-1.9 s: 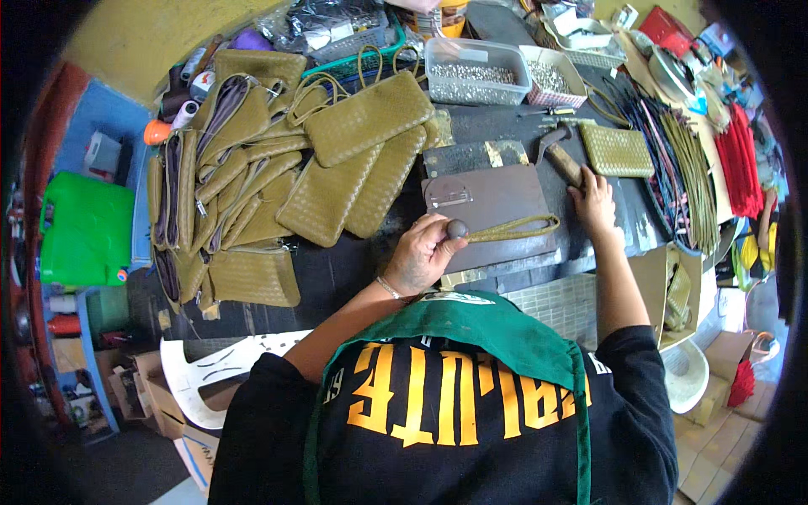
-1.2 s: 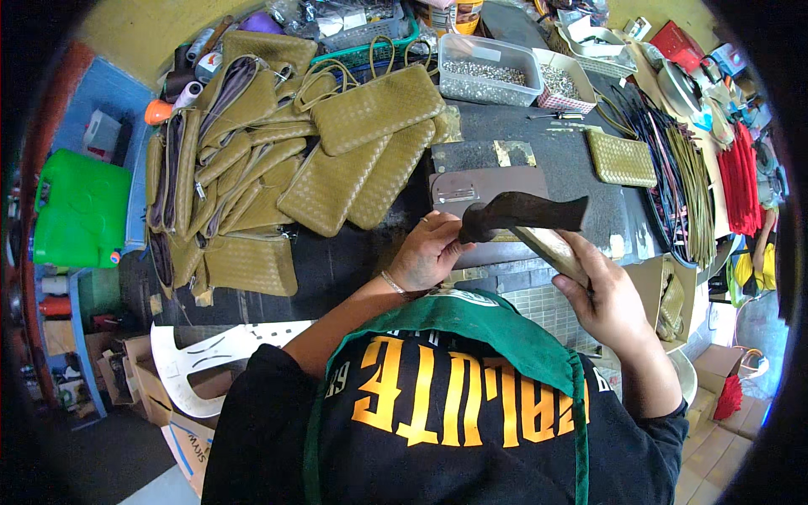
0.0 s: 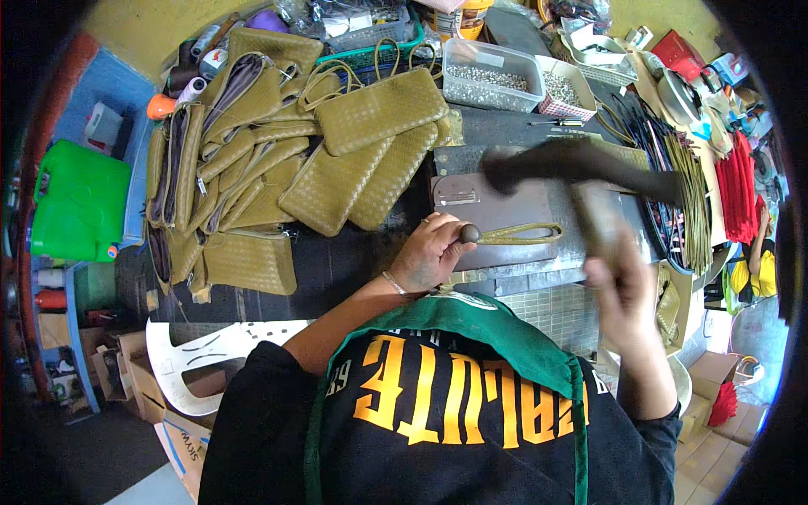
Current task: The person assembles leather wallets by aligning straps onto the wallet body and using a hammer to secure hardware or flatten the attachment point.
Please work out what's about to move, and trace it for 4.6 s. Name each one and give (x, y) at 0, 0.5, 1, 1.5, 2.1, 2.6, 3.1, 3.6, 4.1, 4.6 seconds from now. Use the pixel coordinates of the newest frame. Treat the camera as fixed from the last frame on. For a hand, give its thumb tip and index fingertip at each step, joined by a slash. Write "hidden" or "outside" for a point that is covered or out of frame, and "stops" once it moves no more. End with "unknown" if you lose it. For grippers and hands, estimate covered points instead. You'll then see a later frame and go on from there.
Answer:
wooden-handled hammer: (588, 202) (588, 145) (556, 148) (559, 145) (570, 163) stops
metal rivet punch: (470, 234) (430, 211) (422, 228) (393, 225) (393, 226) (400, 241) (402, 269) (412, 280) (411, 255) (397, 232)
olive leather wallet with wrist strap: (495, 236) (464, 241) (417, 276) (400, 294) (411, 285) (435, 241) (433, 243) (429, 248) (425, 277) (417, 282)
left hand: (475, 247)/(470, 233) (444, 223)/(443, 221) (437, 241)/(429, 233) (425, 237)/(407, 241) (425, 240)/(409, 241) (428, 242)/(417, 250) (424, 245)/(413, 262) (428, 250)/(418, 265) (434, 249)/(428, 255) (433, 243)/(408, 255)
right hand: (588, 271)/(601, 224) (589, 180)/(602, 147) (571, 176)/(566, 145) (567, 167)/(571, 143) (456, 215)/(444, 221) (462, 212)/(452, 206) (465, 221)/(458, 214) (451, 235)/(447, 237) (458, 230)/(459, 238) (473, 225)/(455, 225)

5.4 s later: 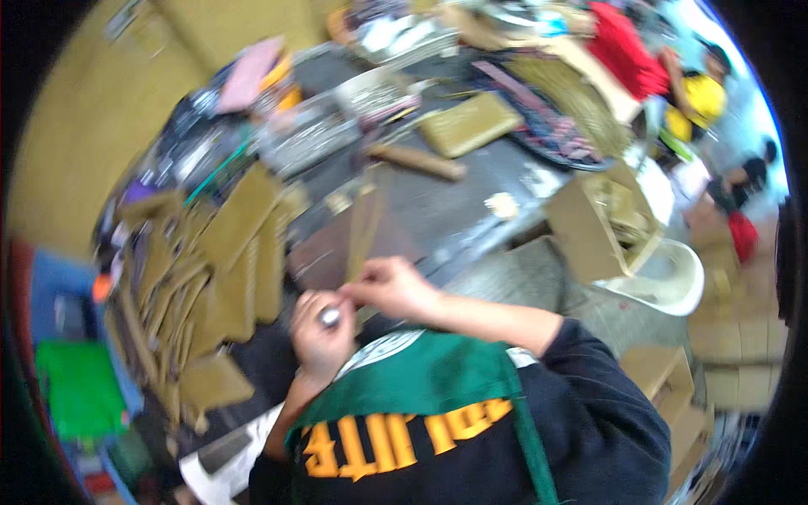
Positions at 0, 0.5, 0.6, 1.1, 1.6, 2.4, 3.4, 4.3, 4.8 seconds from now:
metal rivet punch: (330, 317) (345, 259) (288, 238) (209, 262) (188, 251) (135, 391) (266, 341) (320, 281) (303, 303)
olive leather wallet with wrist strap: (356, 309) (441, 299) (486, 262) hidden hidden hidden hidden hidden hidden
olive leather wallet with wrist strap: (240, 217) (240, 217) (240, 217) (240, 217) (229, 218) (198, 345) (304, 361) (321, 355) (310, 353)
left hand: (342, 298)/(339, 306) (387, 251)/(370, 226) (329, 227)/(314, 211) (224, 251)/(218, 261) (204, 241)/(196, 249) (160, 359)/(152, 388) (303, 348)/(287, 340) (331, 285)/(321, 280) (322, 310)/(309, 318)
right hand: (344, 291)/(360, 294) (478, 253)/(459, 257) (599, 210)/(563, 214) (676, 224)/(668, 228) (588, 226)/(585, 228) (306, 294)/(308, 283) (370, 249)/(343, 251) (364, 271)/(351, 259) (357, 277)/(344, 267)

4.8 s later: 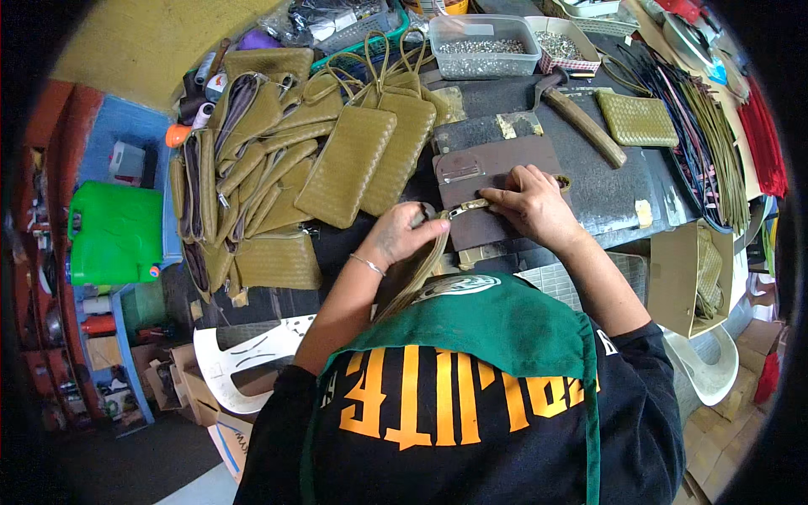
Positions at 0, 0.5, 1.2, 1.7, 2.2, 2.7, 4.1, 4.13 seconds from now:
wooden-handled hammer: (579, 121) (579, 121) (579, 121) (579, 121) (579, 121) (569, 111) (531, 176) (546, 159)
metal rivet punch: (425, 212) (453, 211) (448, 178) (461, 193) (462, 195) (467, 198) (475, 194) (474, 195)
olive leather wallet with wrist strap: (414, 268) (408, 272) (414, 261) (410, 269) (415, 265) (426, 267) (432, 273) (431, 274)
left hand: (446, 228)/(424, 230) (458, 217)/(451, 201) (453, 188)/(460, 192) (470, 205)/(469, 195) (472, 209)/(468, 197) (478, 211)/(472, 200) (484, 214)/(478, 193) (482, 213)/(476, 193)
right hand: (497, 210)/(488, 195) (500, 211)/(485, 198) (502, 204)/(482, 193) (500, 204)/(482, 194) (521, 166)/(515, 140) (571, 127)/(577, 103) (549, 217)/(558, 175) (566, 203)/(574, 160)

